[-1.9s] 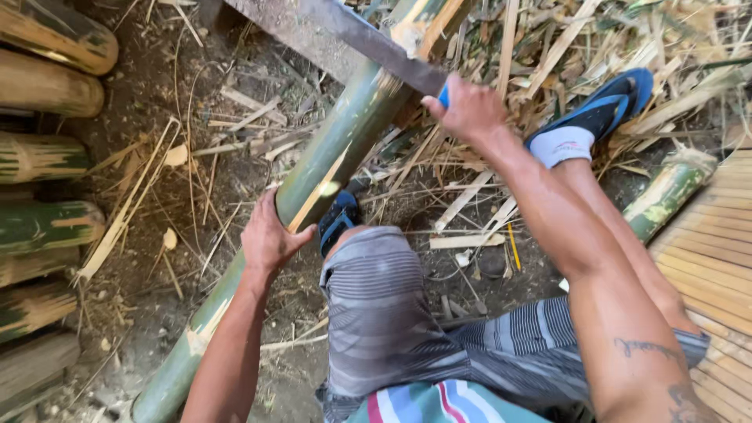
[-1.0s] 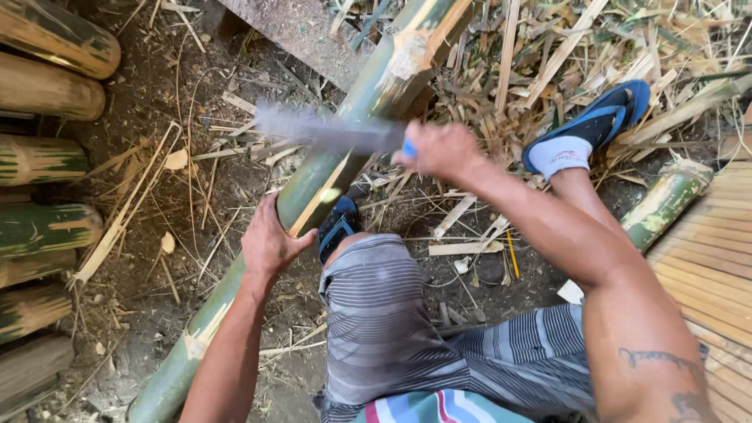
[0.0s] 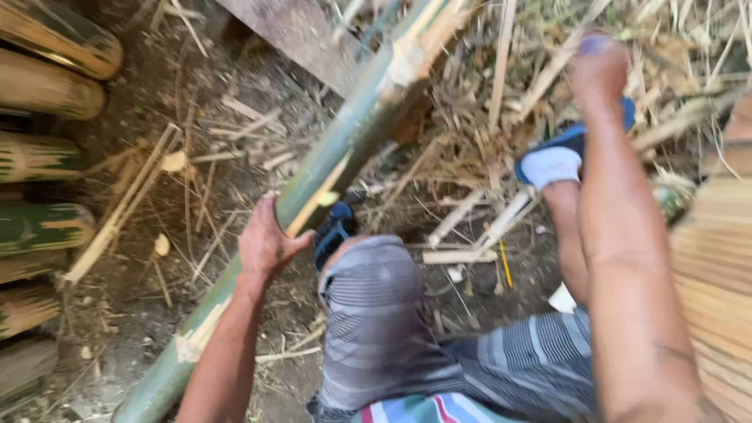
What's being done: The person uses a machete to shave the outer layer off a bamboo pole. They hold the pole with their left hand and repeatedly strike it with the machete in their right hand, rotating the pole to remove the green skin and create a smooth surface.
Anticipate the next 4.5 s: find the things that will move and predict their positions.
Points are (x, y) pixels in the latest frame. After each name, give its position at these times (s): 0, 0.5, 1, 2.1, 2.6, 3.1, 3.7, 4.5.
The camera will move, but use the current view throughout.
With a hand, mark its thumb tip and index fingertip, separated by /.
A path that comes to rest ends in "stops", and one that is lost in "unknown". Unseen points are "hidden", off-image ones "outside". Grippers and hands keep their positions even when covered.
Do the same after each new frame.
machete with blue handle: (591, 29) (370, 151) (410, 65) (549, 40) (613, 2) (460, 33) (420, 72) (453, 155)
right hand: (584, 57)/(579, 62) (435, 135)/(454, 126) (438, 127)/(469, 121) (543, 74)/(554, 81) (588, 17)/(590, 38) (494, 64)/(517, 77) (458, 104)/(488, 100) (448, 187)/(462, 195)

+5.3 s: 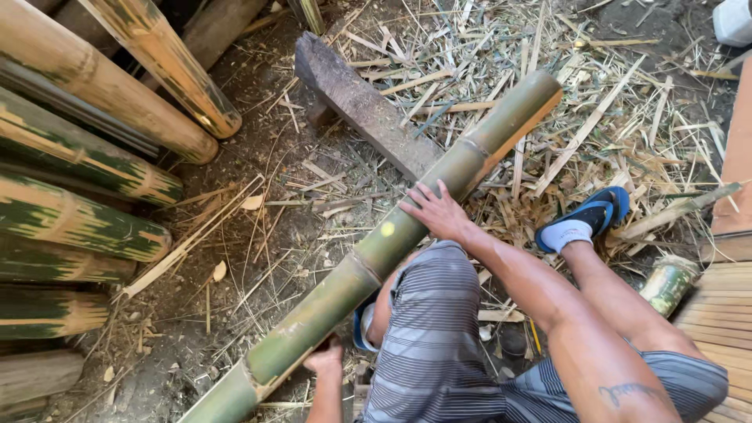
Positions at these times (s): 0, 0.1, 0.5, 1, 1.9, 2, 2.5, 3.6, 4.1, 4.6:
green bamboo pole: (358, 273) (358, 271) (319, 248) (277, 177) (352, 54) (361, 50) (387, 55) (562, 133) (519, 110) (476, 111)
left hand: (292, 337)/(298, 317) (292, 342)/(297, 314) (231, 323)/(246, 290) (249, 140)/(220, 80) (354, 109)/outside (387, 140)/(339, 39) (403, 134)/(347, 69) (373, 252)/(349, 197) (345, 308)/(318, 249) (370, 261)/(345, 212)
right hand: (427, 222)/(399, 202) (425, 220)/(400, 203) (399, 191)/(382, 173) (333, 203)/(344, 123) (374, 175)/(402, 103) (371, 161)/(406, 93) (383, 162)/(419, 103) (596, 165)/(578, 123) (535, 144)/(505, 122) (495, 165)/(473, 160)

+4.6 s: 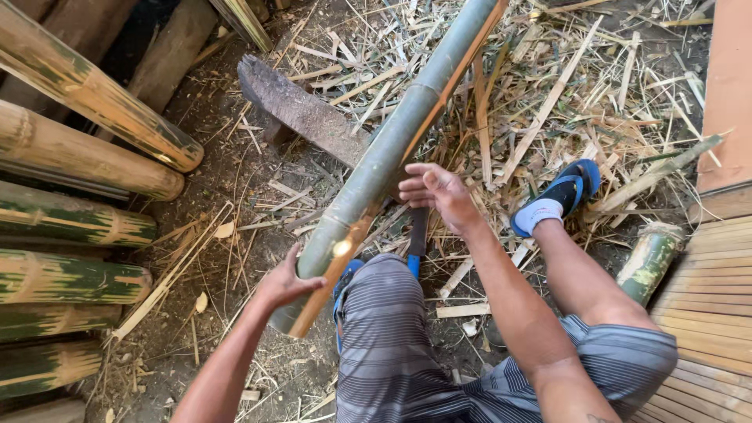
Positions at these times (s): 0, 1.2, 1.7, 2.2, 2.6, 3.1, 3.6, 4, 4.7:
green bamboo pole: (411, 118) (406, 105) (398, 124) (377, 134) (398, 126) (404, 106) (402, 106) (397, 114) (388, 128)
machete with blue handle: (418, 233) (418, 233) (399, 263) (420, 245) (350, 224) (409, 200) (379, 211) (357, 212) (315, 243)
left hand: (327, 288)/(298, 239) (297, 292)/(254, 240) (295, 290)/(255, 247) (302, 290)/(260, 241) (305, 292)/(268, 249) (334, 259)/(297, 215) (317, 269)/(275, 226) (319, 264)/(276, 232) (317, 263)/(275, 228)
right hand: (428, 174)/(411, 171) (406, 286)/(419, 276) (400, 263)/(402, 269) (447, 227)/(449, 224) (403, 234)/(419, 224) (444, 224)/(458, 223) (426, 233)/(441, 228) (406, 218)/(423, 216) (387, 233)/(408, 231)

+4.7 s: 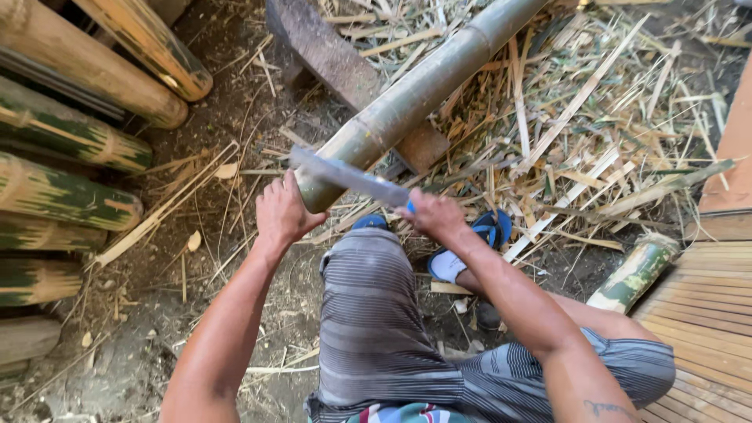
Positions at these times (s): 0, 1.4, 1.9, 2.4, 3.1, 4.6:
green bamboo pole: (425, 88) (426, 88) (416, 103) (405, 101) (408, 105) (431, 81)
machete with blue handle: (364, 184) (398, 161) (487, 123) (377, 157) (377, 181) (359, 184)
right hand: (401, 200)/(421, 202) (425, 198)/(442, 199) (477, 154)/(489, 165) (399, 199)/(414, 201) (418, 199)/(435, 200) (396, 210)/(410, 210)

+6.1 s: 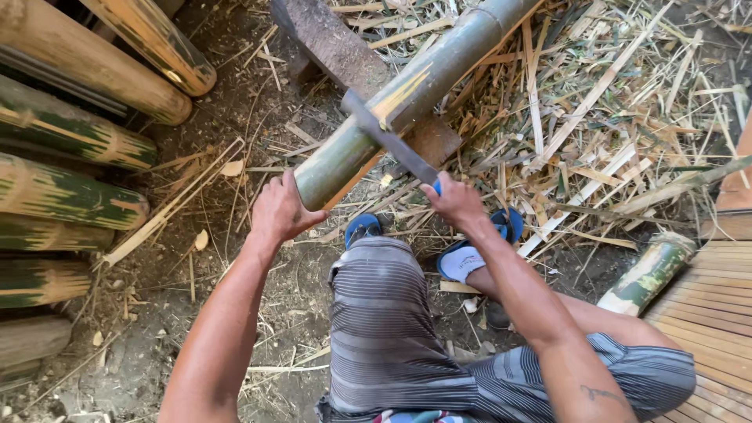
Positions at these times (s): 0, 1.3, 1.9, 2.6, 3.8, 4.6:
green bamboo pole: (428, 80) (410, 92) (406, 94) (427, 67) (411, 93) (399, 100)
machete with blue handle: (397, 147) (361, 186) (402, 141) (504, 91) (359, 185) (373, 164)
left hand: (325, 219)/(284, 174) (322, 212)/(288, 179) (320, 212)/(286, 181) (321, 212)/(290, 183) (320, 227)/(285, 187) (319, 226)/(285, 189)
right hand: (430, 182)/(446, 188) (410, 195)/(424, 200) (433, 167)/(453, 170) (483, 144)/(509, 141) (401, 196)/(419, 195) (406, 189)/(422, 192)

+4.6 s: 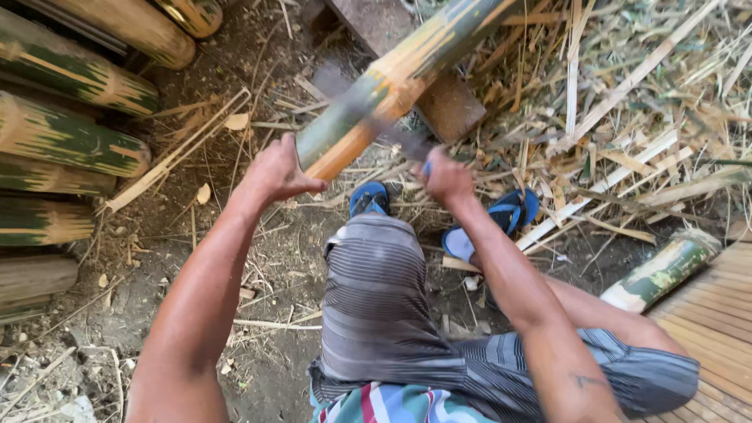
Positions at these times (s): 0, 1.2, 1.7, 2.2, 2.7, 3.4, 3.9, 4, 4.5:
green bamboo pole: (421, 56) (429, 45) (436, 61) (424, 71) (437, 76) (438, 80) (440, 79) (433, 77) (433, 84)
machete with blue handle: (385, 127) (568, 21) (433, 99) (469, 120) (396, 125) (407, 139) (502, 108) (466, 105) (422, 130)
left hand: (323, 190)/(289, 148) (321, 189)/(293, 148) (334, 201)/(299, 146) (318, 184)/(293, 149) (331, 191)/(295, 145) stops
right hand: (419, 157)/(435, 162) (549, 47)/(549, 72) (464, 138)/(488, 133) (477, 178)/(496, 170) (421, 186)/(442, 181) (437, 181)/(456, 181) (493, 152)/(499, 163) (472, 160)/(483, 168) (447, 175)/(467, 178)

